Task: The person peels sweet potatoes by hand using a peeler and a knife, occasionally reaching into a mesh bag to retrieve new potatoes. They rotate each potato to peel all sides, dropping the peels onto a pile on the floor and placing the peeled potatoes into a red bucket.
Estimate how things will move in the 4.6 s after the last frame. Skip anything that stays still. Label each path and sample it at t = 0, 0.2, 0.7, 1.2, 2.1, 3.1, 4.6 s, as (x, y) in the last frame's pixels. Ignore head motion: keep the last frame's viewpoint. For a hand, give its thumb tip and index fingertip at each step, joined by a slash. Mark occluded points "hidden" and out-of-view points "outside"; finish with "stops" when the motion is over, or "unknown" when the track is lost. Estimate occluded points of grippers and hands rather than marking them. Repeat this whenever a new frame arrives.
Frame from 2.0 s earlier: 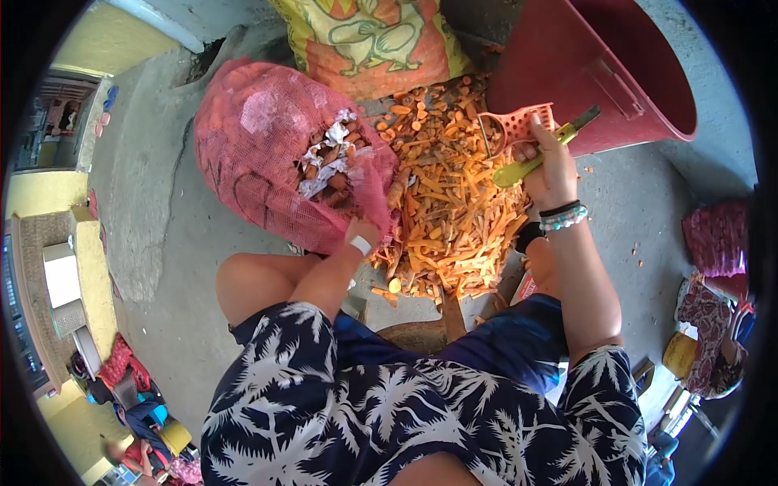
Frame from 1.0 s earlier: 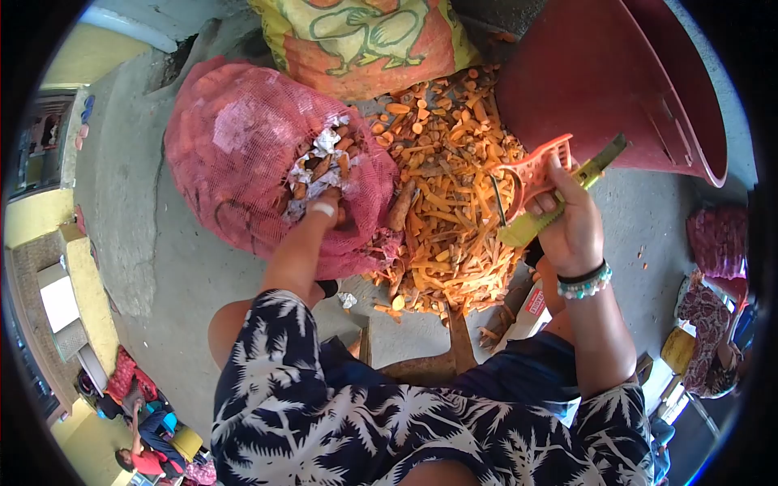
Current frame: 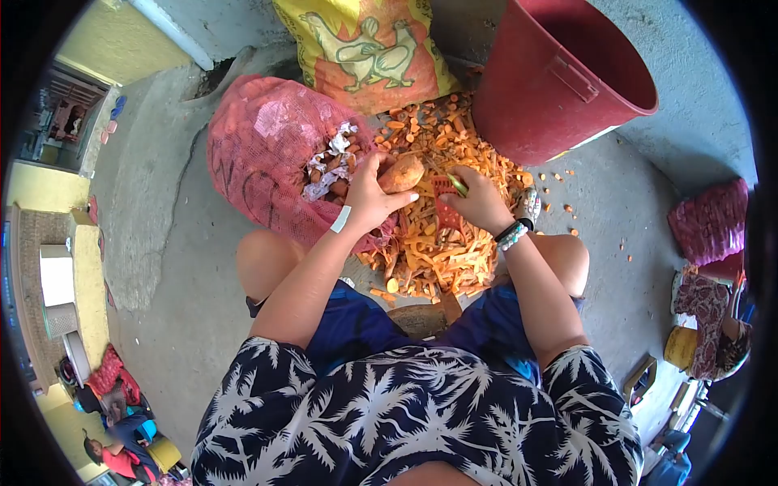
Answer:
orange plastic peeler: (446, 203) (436, 200) (434, 200) (434, 209) (450, 170) (441, 170) (448, 125)
knife with yellow-green handle: (456, 183) (446, 183) (445, 174) (432, 178) (460, 150) (454, 150) (478, 128)
thick sweet potato: (401, 175) (399, 163) (416, 159) (408, 167) (368, 144) (377, 151) (402, 145)
left hand: (415, 195)/(394, 166) (410, 180)/(394, 158) (426, 175)/(411, 154) (416, 185)/(408, 167) (377, 164)/(352, 126) (362, 133)/(380, 134) (391, 123)/(408, 127)
right hand: (446, 196)/(451, 174) (436, 198)/(440, 173) (435, 186)/(437, 167) (429, 192)/(427, 174) (451, 165)/(458, 145) (445, 163)/(452, 143) (448, 126)/(463, 110)

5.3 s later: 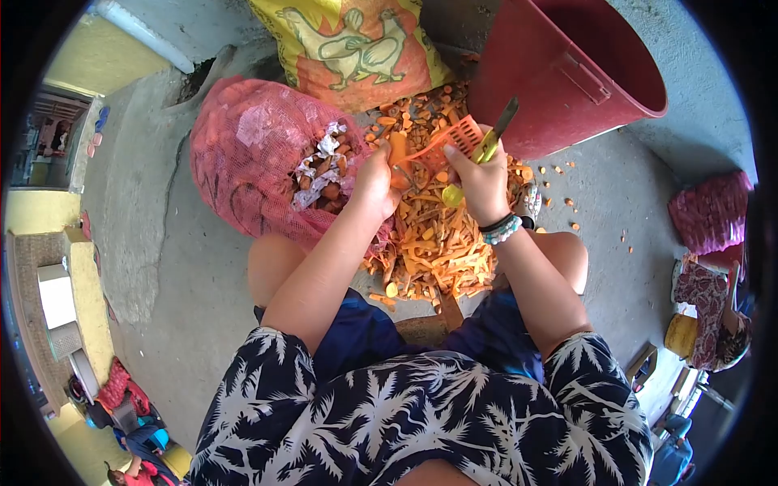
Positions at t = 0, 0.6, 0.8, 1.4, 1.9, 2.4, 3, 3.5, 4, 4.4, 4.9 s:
orange plastic peeler: (447, 145) (463, 129) (445, 145) (448, 149) (489, 115) (458, 145) (455, 157) (453, 156) (472, 127) (447, 159) (493, 115)
knife with yellow-green handle: (485, 149) (497, 138) (482, 152) (485, 154) (518, 125) (493, 151) (492, 164) (491, 167) (503, 135) (484, 166) (520, 125)
thick sweet potato: (397, 160) (396, 166) (394, 165) (398, 166) (415, 183) (414, 177) (407, 171) (402, 172) (412, 188) (403, 173) (409, 184)
left hand: (384, 140)/(404, 142) (382, 142)/(401, 146) (381, 145)/(398, 145) (387, 147)/(406, 148) (408, 159)/(425, 168) (396, 150)/(413, 148) (393, 153)/(414, 153) (389, 153)/(408, 152) (402, 163)/(419, 172) (390, 154)/(410, 156) (399, 161)/(423, 168)
right hand: (448, 145)/(463, 129) (464, 127)/(479, 114) (445, 146)/(459, 133) (446, 150)/(460, 135) (487, 112)/(499, 105) (462, 145)/(475, 127) (455, 156)/(471, 139) (454, 155)/(469, 141) (473, 126)/(485, 119) (446, 159)/(460, 142) (493, 111)/(506, 107)

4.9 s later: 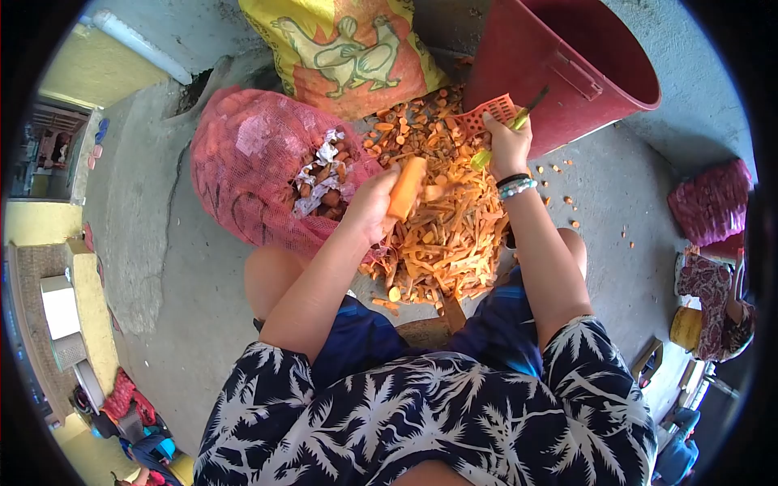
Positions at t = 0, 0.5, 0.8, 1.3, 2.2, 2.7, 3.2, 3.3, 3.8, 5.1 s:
orange plastic peeler: (486, 117) (466, 127) (460, 138) (503, 115) (484, 123) (487, 142) (542, 149) (534, 149) (487, 143) (455, 130)
knife with yellow-green handle: (513, 125) (498, 135) (496, 145) (531, 129) (513, 136) (516, 153) (566, 165) (557, 163) (513, 153) (483, 136)
thick sweet potato: (406, 187) (410, 186) (405, 188) (409, 181) (400, 173) (407, 180) (449, 132) (606, 23) hidden hidden
left hand: (395, 165)/(419, 172) (397, 167)/(418, 168) (395, 163)/(417, 173) (425, 193)/(417, 170) (399, 185)/(388, 175) (421, 193)/(408, 175) (450, 156)/(441, 148) (533, 28)/(518, 18) (339, 212)/(333, 208) (297, 162)/(302, 156)
right hand: (487, 112)/(499, 107) (465, 127)/(481, 114) (458, 139)/(474, 123) (507, 112)/(521, 110) (481, 123)/(495, 120) (493, 139)/(505, 137) (544, 147)/(556, 148) (536, 147)/(548, 148) (490, 141)/(500, 137) (458, 130)/(468, 125)

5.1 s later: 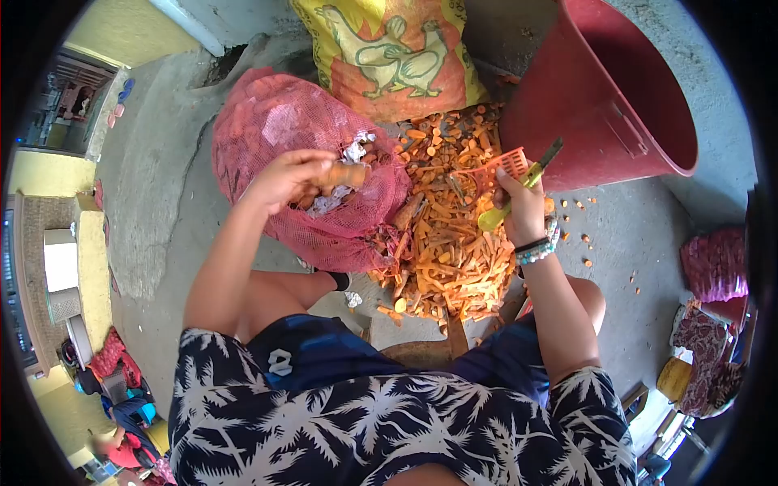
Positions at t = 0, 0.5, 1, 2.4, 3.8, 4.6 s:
orange plastic peeler: (498, 169) (485, 229) (521, 175) (487, 218) (536, 171) (532, 185)
knife with yellow-green handle: (525, 181) (526, 237) (555, 194) (526, 227) (563, 189) (561, 205)
slender sweet potato: (337, 176) (420, 231) (426, 221) (435, 212) (443, 237) (419, 210)
left hand: (329, 174)/(333, 167) (391, 196)/(430, 196) (397, 186)/(438, 200) (398, 184)/(447, 192) (423, 191)/(452, 212) (401, 188)/(431, 199)
right hand: (502, 170)/(512, 166) (487, 230)/(502, 206) (525, 179)/(538, 171) (486, 219)/(503, 195) (534, 174)/(549, 167) (535, 185)/(552, 178)

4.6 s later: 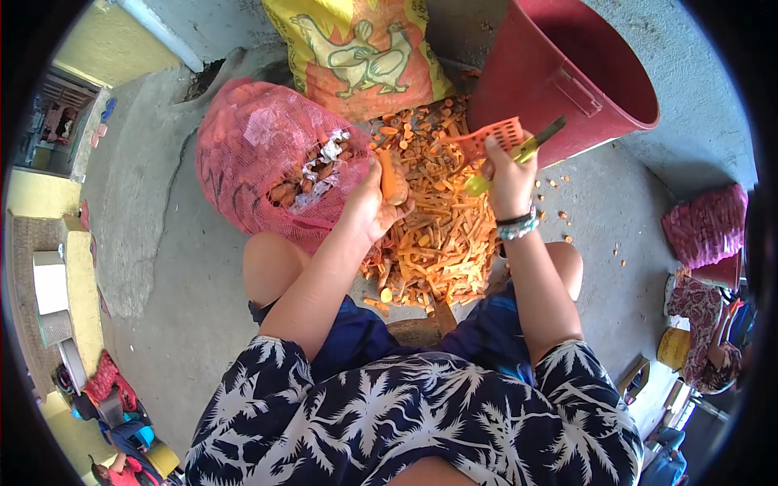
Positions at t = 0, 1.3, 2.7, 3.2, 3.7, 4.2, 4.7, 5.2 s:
orange plastic peeler: (489, 140) (457, 162) (467, 148) (495, 124) (460, 139) (428, 197) (426, 197) (445, 184)
knife with yellow-green handle: (519, 154) (494, 169) (500, 156) (523, 138) (495, 144) (435, 177) (432, 179) (452, 161)
slender sweet potato: (390, 176) (417, 184) (409, 181) (412, 176) (414, 181) (391, 160) (400, 164) (398, 169)
left hand: (372, 157)/(400, 167) (403, 167)/(421, 176) (390, 166)/(413, 179) (394, 156)/(423, 173) (403, 160)/(420, 189) (397, 172)/(389, 160) (395, 176)/(387, 160) (409, 174)/(397, 161)
right hand: (491, 138)/(507, 132) (464, 157)/(480, 144) (469, 145)/(484, 132) (497, 122)/(510, 116) (476, 129)/(490, 119) (433, 197)/(434, 169) (428, 193)/(428, 169) (450, 177)/(450, 160)

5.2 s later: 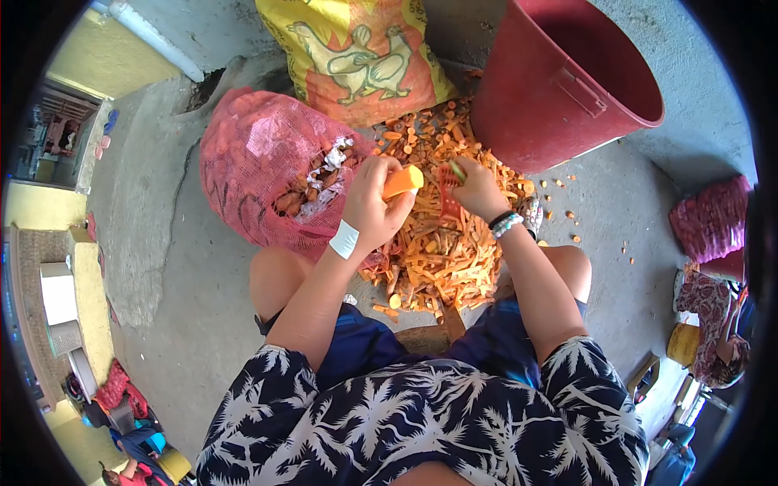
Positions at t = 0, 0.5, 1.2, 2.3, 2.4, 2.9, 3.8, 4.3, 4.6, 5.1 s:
orange plastic peeler: (450, 192) (441, 202) (433, 209) (433, 221) (438, 211) (467, 146) (502, 131) (539, 124) (516, 119) (487, 108)
knife with yellow-green handle: (456, 169) (439, 188) (441, 183) (432, 184) (453, 181) (504, 142) (530, 143) (564, 144) (544, 136) (515, 120)
slender sweet potato: (401, 182) (397, 179) (405, 178) (410, 189) (436, 219) (401, 200) (392, 188) (498, 42) hidden hidden
left hand: (412, 186)/(400, 174) (402, 187)/(394, 171) (410, 187)/(402, 170) (447, 211)/(428, 200) (456, 230)/(436, 217) (401, 203)/(394, 190) (417, 209)/(409, 205) (477, 104)/(461, 55) (394, 110)/(383, 91) (246, 176)/(243, 179)
right hand: (454, 185)/(454, 168) (450, 195)/(443, 180) (438, 203)/(436, 174) (434, 198)/(437, 185) (449, 193)/(452, 183) (474, 138)/(480, 123) (503, 128)/(516, 122) (544, 121)/(556, 122) (524, 116)/(534, 116) (493, 103)/(502, 104)

